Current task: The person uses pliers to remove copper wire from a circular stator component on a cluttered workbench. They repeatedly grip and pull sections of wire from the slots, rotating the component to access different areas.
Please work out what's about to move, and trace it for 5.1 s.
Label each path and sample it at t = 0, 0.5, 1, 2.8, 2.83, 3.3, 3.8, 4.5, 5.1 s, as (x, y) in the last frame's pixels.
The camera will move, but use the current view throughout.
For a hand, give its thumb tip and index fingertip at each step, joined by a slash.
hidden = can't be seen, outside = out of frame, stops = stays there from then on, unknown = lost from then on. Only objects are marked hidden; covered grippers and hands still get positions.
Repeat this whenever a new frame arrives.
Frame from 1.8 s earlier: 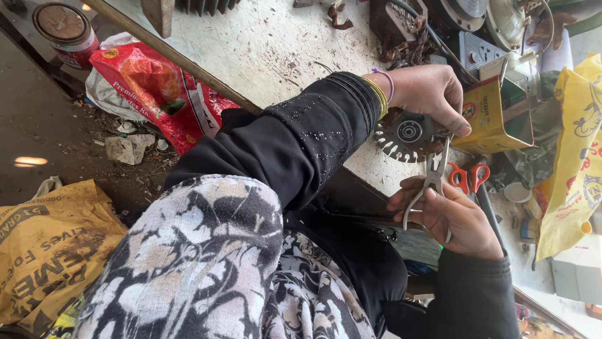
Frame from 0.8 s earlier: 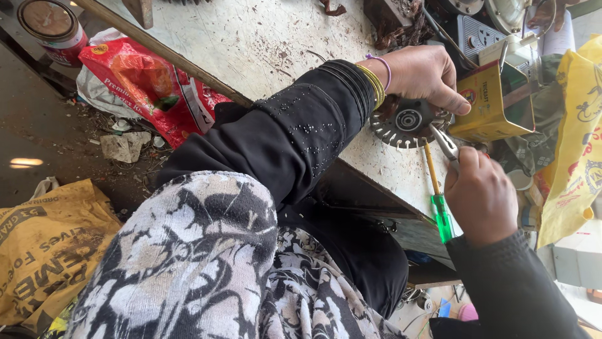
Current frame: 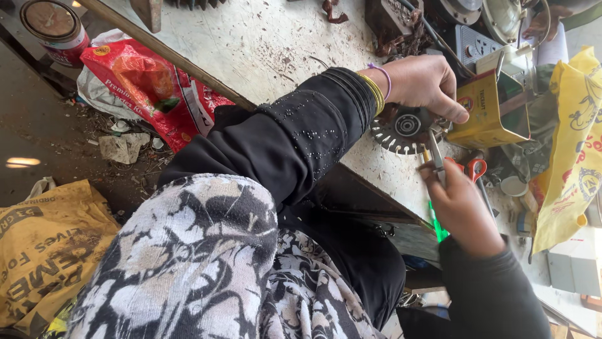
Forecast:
metal long-nose pliers: (436, 157) (422, 152) (486, 129) (457, 100) (458, 99) (461, 100) (455, 101) (449, 101) (457, 99)
round slotted motor stator: (407, 125) (408, 123) (408, 113) (393, 98) (393, 98) (393, 98) (393, 98) (393, 102) (404, 111)
small piece of copper winding: (431, 136) (422, 142) (484, 103) hidden hidden hidden hidden hidden hidden
left hand: (463, 125)/(442, 115) (465, 117)/(442, 111) (480, 87)/(454, 89) (435, 24)/(415, 27) (433, 21)/(413, 26) (418, 30)/(413, 21) (413, 39)/(421, 25) (441, 65)/(444, 55) (454, 89)/(442, 84)
right hand: (430, 177)/(429, 173) (428, 166)/(430, 158) (460, 142)/(456, 137) (437, 104)/(445, 86) (437, 104)/(446, 85) (439, 103)/(448, 87) (433, 107)/(440, 89) (432, 110)/(438, 89) (439, 113)/(447, 100)

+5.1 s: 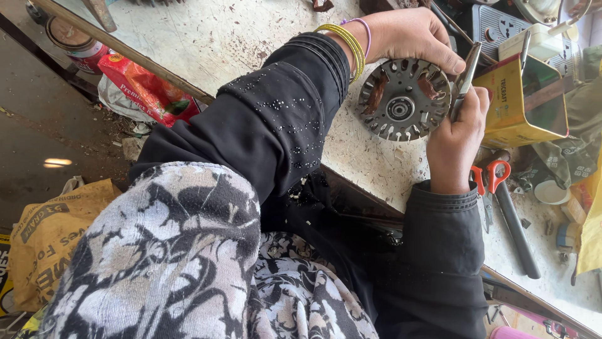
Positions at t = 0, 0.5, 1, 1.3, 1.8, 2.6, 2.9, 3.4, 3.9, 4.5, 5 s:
metal long-nose pliers: (464, 85) (457, 83) (445, 75) (450, 78) (483, 85) (497, 86) (495, 84) (490, 84) (492, 88) (490, 85) (487, 87)
round slotted motor stator: (404, 101) (405, 101) (396, 97) (396, 97) (396, 97) (394, 93) (390, 88) stops
left hand: (457, 73)/(446, 68) (449, 68)/(447, 66) (433, 32)/(431, 32) (421, 18)/outside (454, 18)/(432, 34) (426, 55)/(422, 50) (428, 51)/(421, 46) (423, 45)/(415, 42) outside (426, 10)/(408, 34) outside
right hand: (444, 102)/(452, 87) (443, 103)/(453, 87) (434, 96)/(440, 84) (442, 96)/(442, 88) (473, 91)/(469, 83) (487, 91)/(481, 81) (489, 88)/(484, 78) (482, 90)/(476, 79) (484, 94)/(478, 81) (483, 91)/(476, 79) (479, 94)/(472, 82)

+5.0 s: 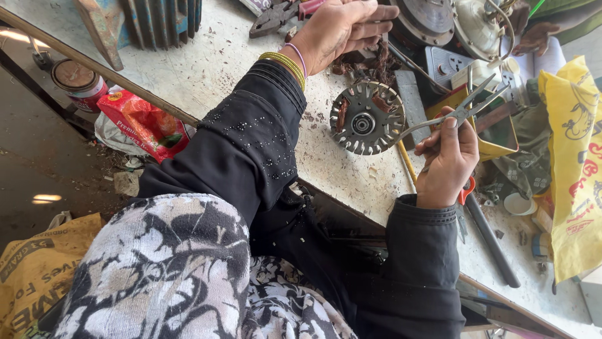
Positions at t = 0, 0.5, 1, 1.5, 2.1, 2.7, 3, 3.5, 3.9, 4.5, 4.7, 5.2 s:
metal long-nose pliers: (459, 114) (462, 115) (460, 117) (460, 117) (460, 116) (464, 116) (462, 114) (463, 114) (465, 114) (469, 116) stops
round slotted motor stator: (367, 119) (367, 119) (367, 119) (367, 119) (367, 119) (367, 119) (367, 119) (367, 119) (370, 116) (379, 125) (378, 123) (375, 120)
left hand: (368, 8)/(387, 1) (360, 30)/(392, 7) (360, 37)/(348, 37) (373, 39)/(385, 24) (358, 30)/(361, 33) (364, 16)/(365, 16) (362, 13)/(364, 15) (386, 69)/(380, 75) (375, 105)/(368, 104) (374, 114)/(386, 101) (369, 116)/(383, 92) (368, 121)/(377, 103)
right hand: (453, 120)/(445, 110) (455, 121)/(446, 112) (455, 123)/(446, 113) (455, 122)/(447, 113) (457, 121)/(448, 112) (459, 121)/(450, 111) (457, 118)/(450, 109) (458, 119)/(450, 111) (460, 119)/(451, 111) (464, 121)/(456, 112) stops

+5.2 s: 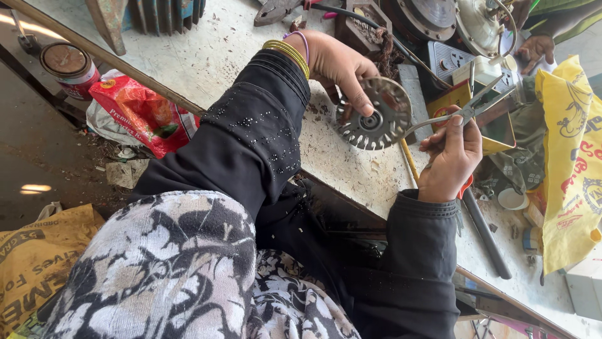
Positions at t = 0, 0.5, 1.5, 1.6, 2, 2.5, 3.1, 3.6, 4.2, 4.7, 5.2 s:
metal long-nose pliers: (466, 113) (466, 114) (463, 113) (464, 114) (465, 117) (467, 118) (471, 118) (470, 114) (457, 183) (366, 174) (354, 171)
round slotted motor stator: (373, 114) (396, 135) (397, 134) (395, 133) (392, 130) (383, 112) (387, 115) (386, 114) (382, 116) (384, 121) (384, 124)
left hand: (366, 116)/(375, 98) (363, 125)/(378, 110) (372, 138)/(394, 118) (373, 132)/(394, 116) (380, 124)/(400, 85) (391, 103)/(389, 69) (396, 84)/(392, 87) (417, 77)/(380, 91) (427, 74)/(382, 92) (431, 82)/(388, 99) (435, 85)/(392, 102)
right hand: (460, 118)/(453, 108) (459, 119)/(453, 110) (457, 119)/(452, 109) (458, 118)/(452, 109) (459, 121)/(452, 112) (461, 122)/(455, 113) (466, 122)/(460, 113) (465, 120)/(458, 111) (457, 189)/(448, 175) (365, 180)/(356, 173) (352, 181)/(342, 175)

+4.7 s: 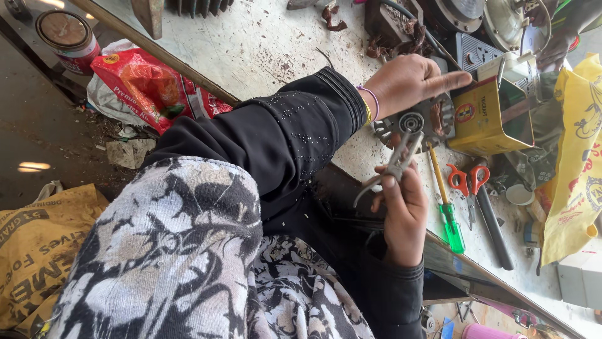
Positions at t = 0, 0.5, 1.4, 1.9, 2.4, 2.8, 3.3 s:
metal long-nose pliers: (394, 170) (382, 167) (415, 219) (415, 214) (424, 120) (421, 107) (422, 116)
round slotted motor stator: (413, 119) (413, 121) (411, 123) (421, 76) (416, 29) stops
left hand: (465, 83)/(416, 96) (468, 87)/(420, 100) (462, 96)/(420, 100) (435, 33)/(421, 47) outside outside/(399, 10) outside/(403, 9)
right hand: (393, 176)/(384, 168) (380, 177)/(369, 170) (414, 229)/(401, 219) (419, 218)/(400, 215) (422, 124)/(397, 126) (426, 104)/(406, 104) (427, 113)/(407, 114)

